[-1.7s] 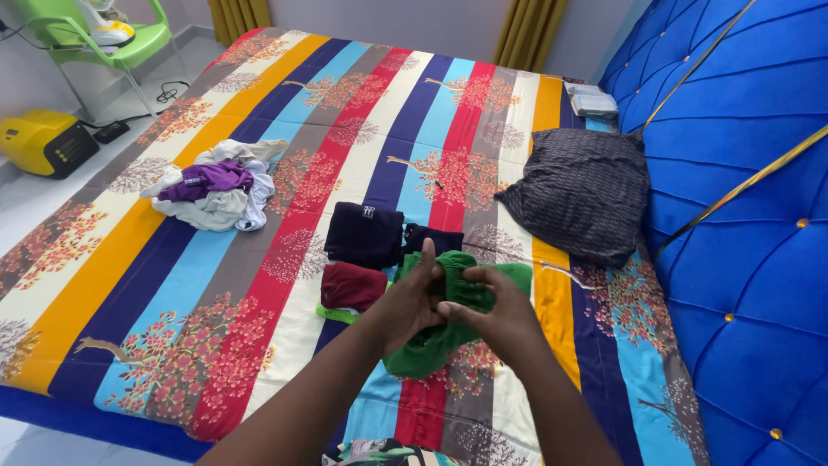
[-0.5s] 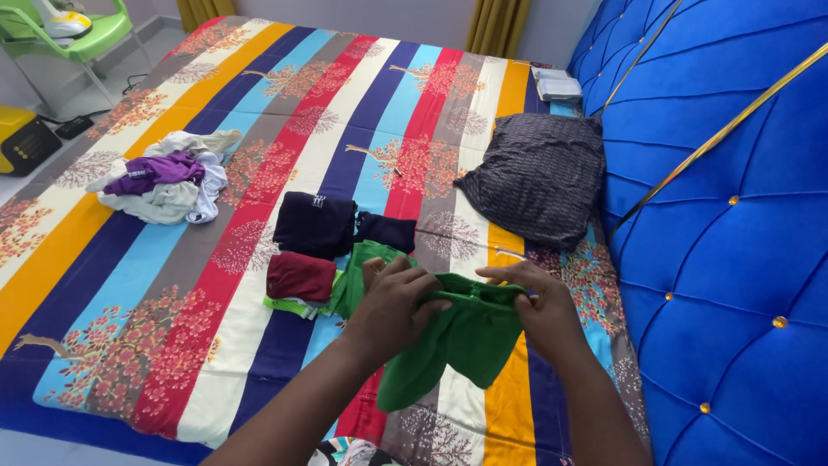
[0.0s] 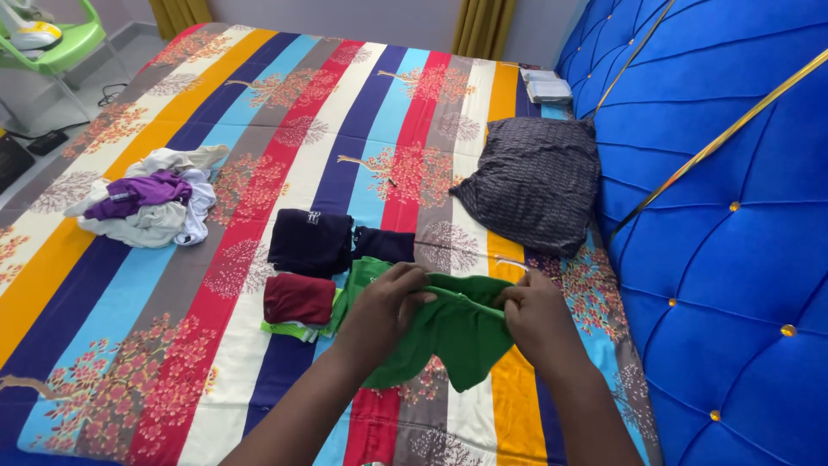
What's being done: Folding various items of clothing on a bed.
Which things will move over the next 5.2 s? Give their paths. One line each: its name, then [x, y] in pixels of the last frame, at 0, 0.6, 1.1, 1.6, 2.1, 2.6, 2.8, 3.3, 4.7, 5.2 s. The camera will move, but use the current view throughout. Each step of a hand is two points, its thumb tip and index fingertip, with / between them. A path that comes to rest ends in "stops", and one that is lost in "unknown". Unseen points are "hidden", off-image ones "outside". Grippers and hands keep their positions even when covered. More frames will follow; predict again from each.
green shorts: [446, 329] [444, 284] [480, 261] [517, 347] [506, 374] [489, 336] [478, 334] [480, 338] [502, 342] [510, 340]
left hand: [429, 297]/[426, 284] [427, 248]/[431, 226] [459, 244]/[453, 229] [488, 330]/[492, 309] [478, 331]/[476, 318] [459, 283]/[456, 271] [449, 284]/[444, 268] [491, 306]/[495, 293] [519, 280]/[511, 273] [524, 286]/[523, 270]
right hand: [513, 301]/[503, 300] [509, 258]/[511, 248] [551, 258]/[542, 247] [570, 326]/[563, 307] [543, 337]/[538, 327] [518, 288]/[514, 280] [502, 296]/[500, 276] [543, 368]/[560, 371] [603, 374]/[597, 383] [613, 371]/[622, 372]

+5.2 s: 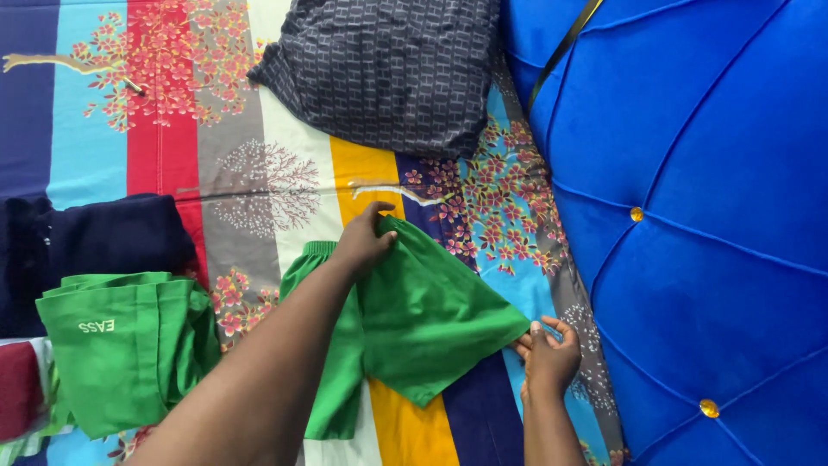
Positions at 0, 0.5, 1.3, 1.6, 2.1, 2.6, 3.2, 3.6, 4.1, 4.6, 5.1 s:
green shorts: [388, 324] [379, 323] [380, 323] [377, 336] [373, 335] [371, 343] [358, 340] [359, 328] [408, 316] [436, 323] [436, 324]
left hand: [394, 234]/[389, 207] [321, 233]/[314, 215] [277, 375]/[276, 375] [264, 385]/[264, 383] [272, 431]/[267, 413] [274, 415]/[269, 404] [254, 416]/[252, 409] [300, 412]/[295, 404] [446, 369]/[437, 357] [385, 259]/[382, 232] [385, 252]/[387, 235]
right hand: [534, 324]/[545, 320] [496, 341]/[532, 328] [342, 421]/[345, 419] [371, 435]/[388, 429] [356, 433]/[368, 435] [288, 305]/[288, 279] [304, 261]/[290, 257] [316, 257]/[316, 230] [403, 236]/[395, 214] [473, 345]/[496, 338] [519, 358]/[518, 359]

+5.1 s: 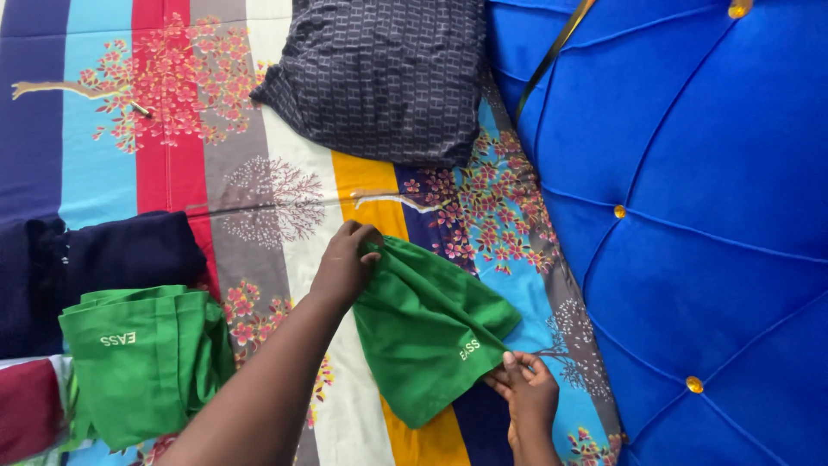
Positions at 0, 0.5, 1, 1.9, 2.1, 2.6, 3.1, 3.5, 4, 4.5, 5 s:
green shorts: [427, 326] [425, 327] [431, 325] [430, 320] [438, 319] [437, 315] [439, 317] [431, 318] [430, 314] [427, 308] [421, 314]
left hand: [376, 259]/[377, 242] [373, 245]/[381, 232] [371, 255]/[384, 239] [387, 249]/[386, 237] [396, 262]/[392, 231] [400, 230]/[386, 214] [397, 246]/[374, 224] [392, 244]/[368, 226] [385, 259]/[361, 233] [374, 249]/[366, 234] [375, 237]/[361, 228]
right hand: [508, 355]/[507, 356] [482, 357]/[478, 361] [506, 353]/[520, 324] [512, 339]/[517, 335] [525, 332]/[532, 329] [516, 314]/[536, 309] [396, 289]/[433, 262] [450, 337]/[490, 314] [418, 397]/[423, 385] [403, 407]/[408, 394] [410, 366]/[420, 373]

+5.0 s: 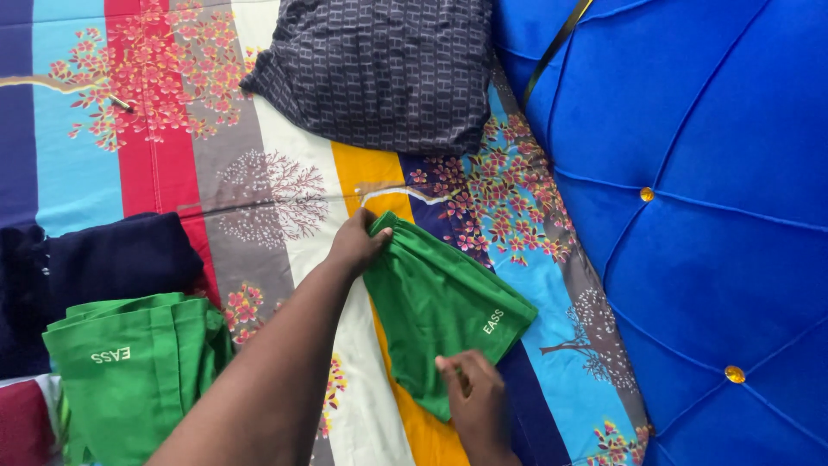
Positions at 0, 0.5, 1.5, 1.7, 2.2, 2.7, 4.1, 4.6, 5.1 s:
green shorts: [444, 311] [439, 314] [338, 356] [346, 349] [350, 344] [334, 328] [308, 292] [314, 290] [334, 297]
left hand: [389, 232]/[373, 223] [397, 246]/[377, 225] [311, 276]/[286, 244] [315, 310]/[283, 286] [313, 410]/[291, 393] [277, 376]/[259, 380] [303, 303]/[283, 262] [316, 296]/[287, 257] [340, 287]/[325, 258]
right hand: [437, 367]/[447, 373] [486, 305]/[512, 282] [393, 402]/[396, 367] [407, 394]/[411, 371] [422, 397]/[420, 393] [415, 343]/[415, 329] [301, 307]/[307, 257] [336, 277]/[371, 236] [333, 299]/[369, 261]

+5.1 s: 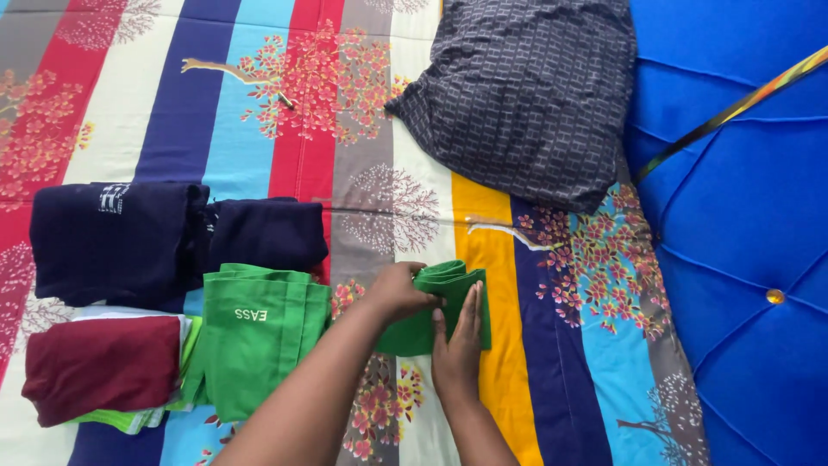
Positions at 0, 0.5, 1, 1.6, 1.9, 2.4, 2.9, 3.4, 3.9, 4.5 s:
green shorts: [433, 311] [428, 325] [435, 334] [437, 332] [442, 331] [397, 330] [247, 341] [235, 319] [240, 322] [236, 326]
left hand: [440, 302]/[427, 271] [456, 291]/[440, 273] [430, 334]/[414, 290] [413, 313]/[384, 274] [437, 329]/[399, 301] [389, 306]/[378, 291] [217, 317]/[223, 316] [231, 309]/[207, 271] [233, 311]/[208, 273] [232, 335]/[186, 291]
right hand: [437, 312]/[477, 286] [454, 308]/[455, 290] [464, 316]/[478, 309] [470, 310]/[472, 316] [473, 307]/[455, 298] [416, 298]/[410, 306] [247, 318]/[296, 271] [238, 313]/[244, 271] [235, 317]/[245, 273] [244, 332]/[250, 275]

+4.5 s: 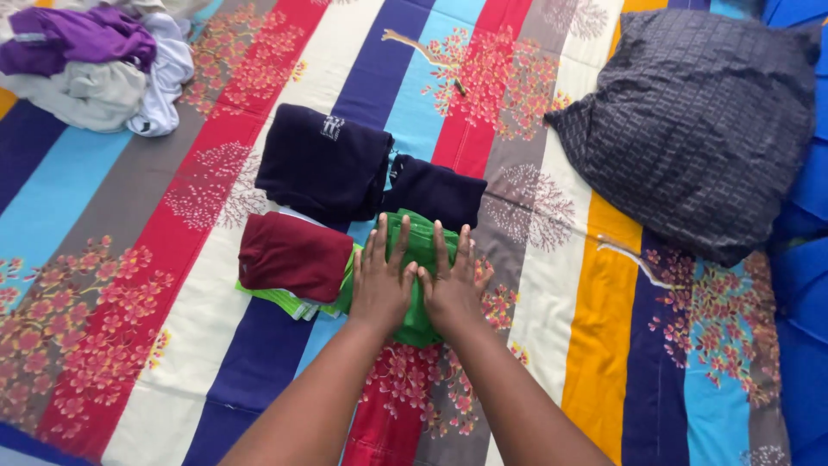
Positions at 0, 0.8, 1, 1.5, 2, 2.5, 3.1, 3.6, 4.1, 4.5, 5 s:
purple garment: [80, 39] [80, 39] [80, 39] [80, 39] [80, 39] [80, 39] [80, 39] [80, 39] [80, 39] [87, 27] [36, 42]
left hand: [414, 268]/[401, 222] [433, 377]/[373, 298] [355, 452]/[280, 356] outside outside outside outside outside outside outside outside
right hand: [418, 270]/[438, 227] [436, 365]/[464, 288] [366, 437]/[364, 353] unknown

